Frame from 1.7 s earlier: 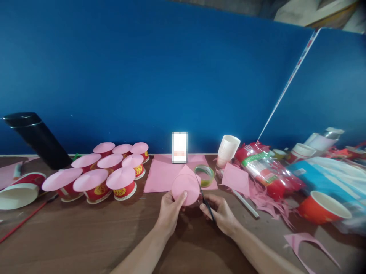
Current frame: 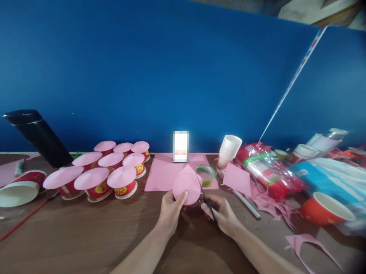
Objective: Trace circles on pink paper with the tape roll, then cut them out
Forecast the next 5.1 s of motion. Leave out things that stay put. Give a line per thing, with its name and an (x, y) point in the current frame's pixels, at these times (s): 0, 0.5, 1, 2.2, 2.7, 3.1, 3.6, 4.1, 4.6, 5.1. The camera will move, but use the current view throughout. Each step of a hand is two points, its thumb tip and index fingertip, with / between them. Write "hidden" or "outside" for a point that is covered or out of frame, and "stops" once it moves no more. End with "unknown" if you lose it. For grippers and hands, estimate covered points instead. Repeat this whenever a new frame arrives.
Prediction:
left hand: (187, 191)/(187, 193) (187, 190)/(185, 192) (189, 191)/(187, 194) (187, 191)/(187, 191) (187, 191)/(186, 192) (187, 191)/(186, 192) (184, 188)/(182, 184) (189, 192)/(184, 186) (190, 193)/(183, 182) (190, 192)/(185, 185)
right hand: (202, 204)/(199, 203) (201, 206)/(199, 203) (201, 206)/(199, 202) (202, 204)/(199, 204) (202, 204)/(199, 204) (201, 207)/(198, 203) (201, 207)/(199, 196) stops

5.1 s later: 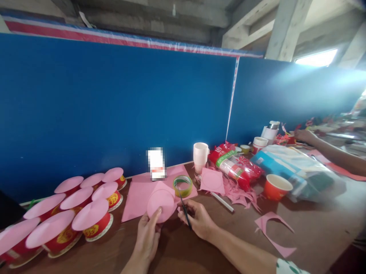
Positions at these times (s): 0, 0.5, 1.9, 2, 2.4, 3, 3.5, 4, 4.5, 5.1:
right hand: (177, 215)/(177, 208) (177, 215)/(178, 208) (177, 216)/(176, 210) (177, 216)/(176, 210) (177, 216)/(176, 210) (177, 215)/(176, 212) (177, 216)/(177, 215) (177, 216)/(176, 212) stops

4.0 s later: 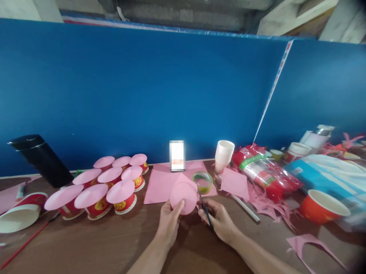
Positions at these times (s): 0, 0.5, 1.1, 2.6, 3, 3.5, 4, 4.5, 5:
pink paper piece with traced circle: (184, 195) (184, 195) (181, 195) (176, 192) (178, 192) (180, 195) (184, 197) stops
left hand: (185, 199)/(186, 194) (185, 199)/(185, 196) (184, 200)/(182, 192) (179, 196)/(177, 195) (181, 198)/(179, 197) (182, 198)/(182, 199) (187, 201)/(187, 202) (188, 202)/(188, 202) (188, 202)/(189, 204)
right hand: (199, 211)/(196, 206) (199, 211)/(197, 206) (199, 213)/(197, 206) (197, 220)/(199, 220) (197, 218)/(199, 220) (197, 216)/(199, 217) (199, 215)/(196, 211) (200, 215)/(199, 216) (200, 214)/(199, 214)

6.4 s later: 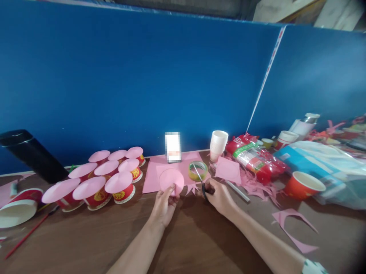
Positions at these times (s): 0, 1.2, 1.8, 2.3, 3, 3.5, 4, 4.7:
black-handled scissors: (204, 186) (190, 216) (190, 216) (190, 216) (190, 216) (190, 216) (190, 216) (194, 214)
pink paper trimming: (192, 189) (193, 195) (199, 199) (205, 202) (204, 200) (228, 189) hidden hidden
right hand: (199, 191)/(206, 192) (195, 210)/(192, 205) (196, 188)/(196, 192) (245, 174)/(242, 166) (205, 197)/(203, 202) (230, 191)/(228, 193) unknown

